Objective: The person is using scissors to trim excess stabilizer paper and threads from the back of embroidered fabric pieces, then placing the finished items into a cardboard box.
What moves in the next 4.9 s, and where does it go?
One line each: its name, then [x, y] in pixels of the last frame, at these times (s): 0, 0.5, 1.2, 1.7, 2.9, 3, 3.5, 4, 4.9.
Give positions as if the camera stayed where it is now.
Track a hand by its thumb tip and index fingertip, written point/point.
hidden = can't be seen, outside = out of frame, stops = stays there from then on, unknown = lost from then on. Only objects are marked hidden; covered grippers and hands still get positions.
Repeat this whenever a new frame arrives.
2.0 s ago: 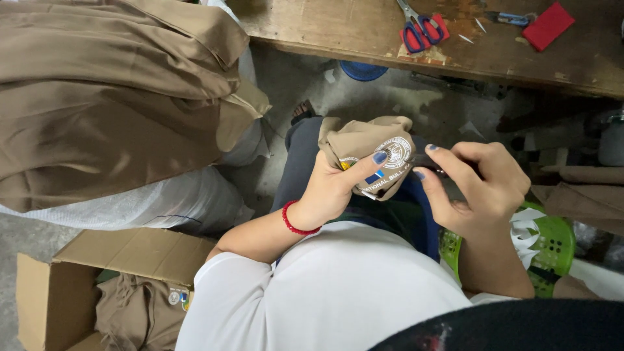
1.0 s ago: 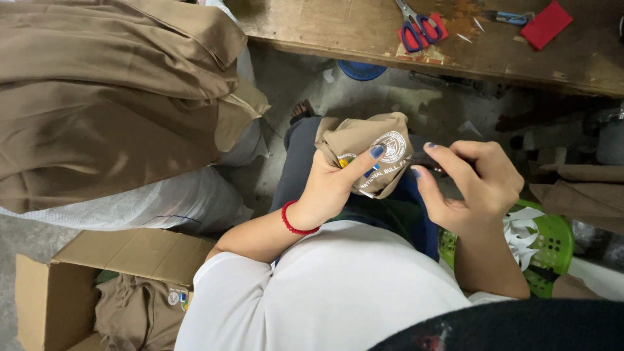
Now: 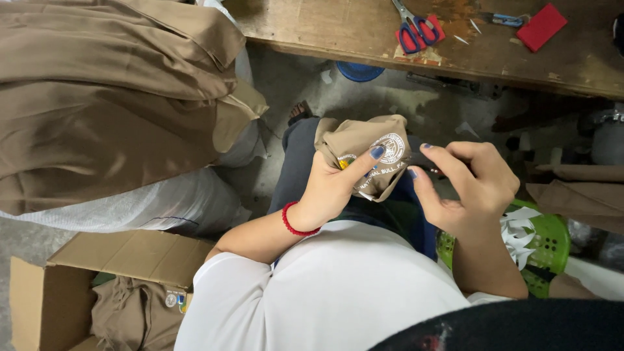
left hand: [379, 150]/[386, 130] [381, 153]/[386, 129] [386, 153]/[388, 124] [385, 152]/[399, 137] [379, 149]/[405, 147] [378, 146]/[406, 147] [380, 150]/[402, 141] [379, 148]/[407, 149] [379, 148]/[403, 147]

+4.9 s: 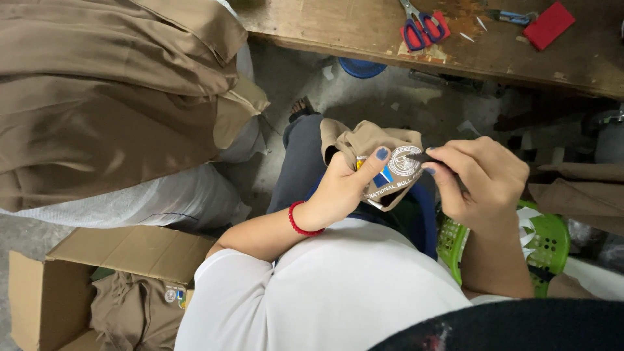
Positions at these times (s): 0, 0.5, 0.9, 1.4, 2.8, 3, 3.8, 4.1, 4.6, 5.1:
small black thread snips: [429, 160] [441, 160] [434, 167] [428, 171] [441, 171] [427, 173] [427, 160] stops
left hand: [384, 149]/[409, 148] [384, 149]/[405, 145] [386, 150]/[407, 146] [385, 147]/[403, 148] [387, 154]/[399, 152] [385, 154]/[401, 150] [383, 154]/[401, 148] [391, 160]/[402, 152] stops
right hand: [429, 156]/[433, 153] [437, 158]/[447, 153] [430, 166]/[440, 161] [424, 170]/[432, 162] [429, 170]/[442, 165] [417, 171]/[430, 170] [418, 158]/[435, 151] [417, 156]/[431, 150] stops

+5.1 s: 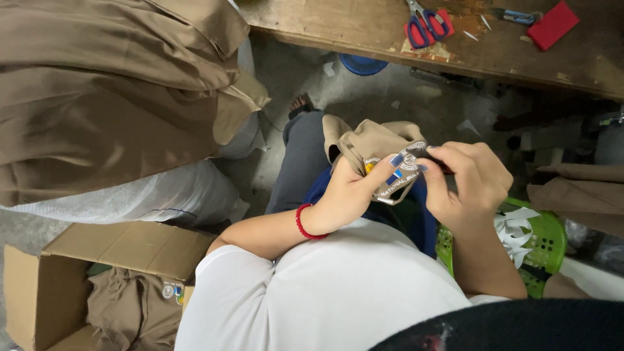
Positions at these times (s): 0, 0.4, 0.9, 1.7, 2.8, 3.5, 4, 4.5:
left hand: [398, 157]/[407, 145] [393, 156]/[405, 152] [392, 158]/[407, 149] [402, 152]/[401, 134] [391, 148]/[401, 141] [394, 154]/[395, 136] [391, 152]/[402, 140] [387, 151]/[402, 141]

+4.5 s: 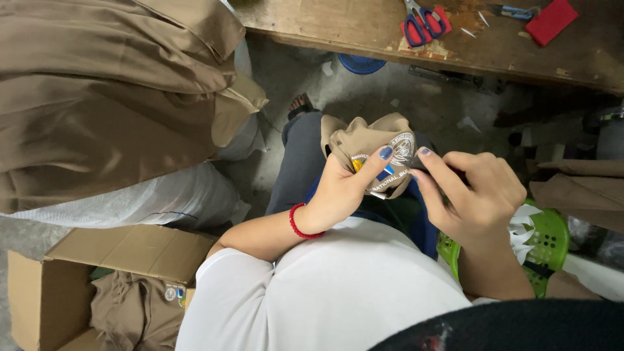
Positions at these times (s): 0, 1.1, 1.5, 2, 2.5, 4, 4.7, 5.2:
right hand: [417, 164]/[423, 154] [416, 160]/[421, 152] [420, 158]/[423, 152] [419, 164]/[420, 152] [418, 161]/[423, 154] [409, 169]/[408, 156] [412, 171]/[418, 162] [422, 168]/[428, 161]

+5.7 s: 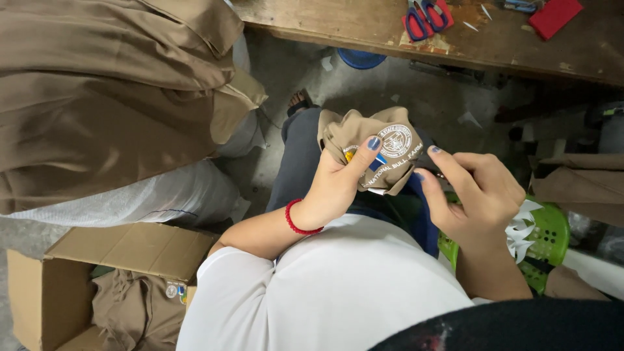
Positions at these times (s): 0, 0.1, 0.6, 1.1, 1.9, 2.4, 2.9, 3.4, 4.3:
tan fabric piece with embroidered logos: [371, 145] [371, 145] [372, 146] [372, 145] [373, 144] [373, 141] [373, 139] [375, 138] [381, 137]
left hand: [374, 141]/[391, 129] [373, 141]/[391, 131] [378, 145]/[390, 131] [386, 150]/[386, 128] [387, 151]/[391, 129] [387, 156]/[389, 122] [398, 164]/[394, 120] [401, 164]/[395, 123] [381, 154]/[388, 121]

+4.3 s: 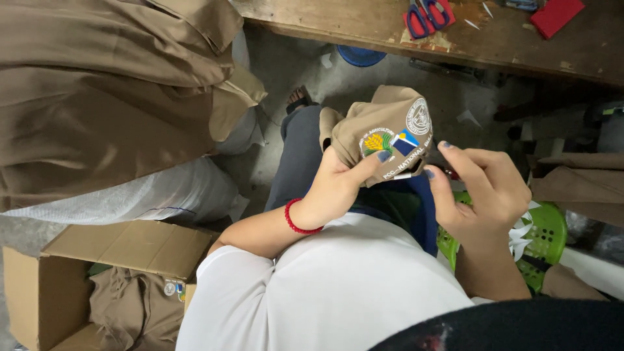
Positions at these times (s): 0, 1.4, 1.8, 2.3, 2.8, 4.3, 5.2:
small black thread snips: [441, 163] [436, 160] [427, 160] [426, 161] [430, 162] [438, 161] [438, 159]
left hand: [383, 152]/[390, 118] [386, 149]/[412, 124] [387, 152]/[406, 129] [391, 151]/[411, 127] [382, 154]/[389, 140] [390, 152]/[399, 144] [388, 153]/[390, 157]
right hand: [434, 157]/[444, 149] [432, 156]/[443, 150] [428, 158]/[437, 153] [423, 158]/[434, 150] [410, 163]/[424, 154] [429, 158]/[436, 151] [432, 156]/[412, 157]

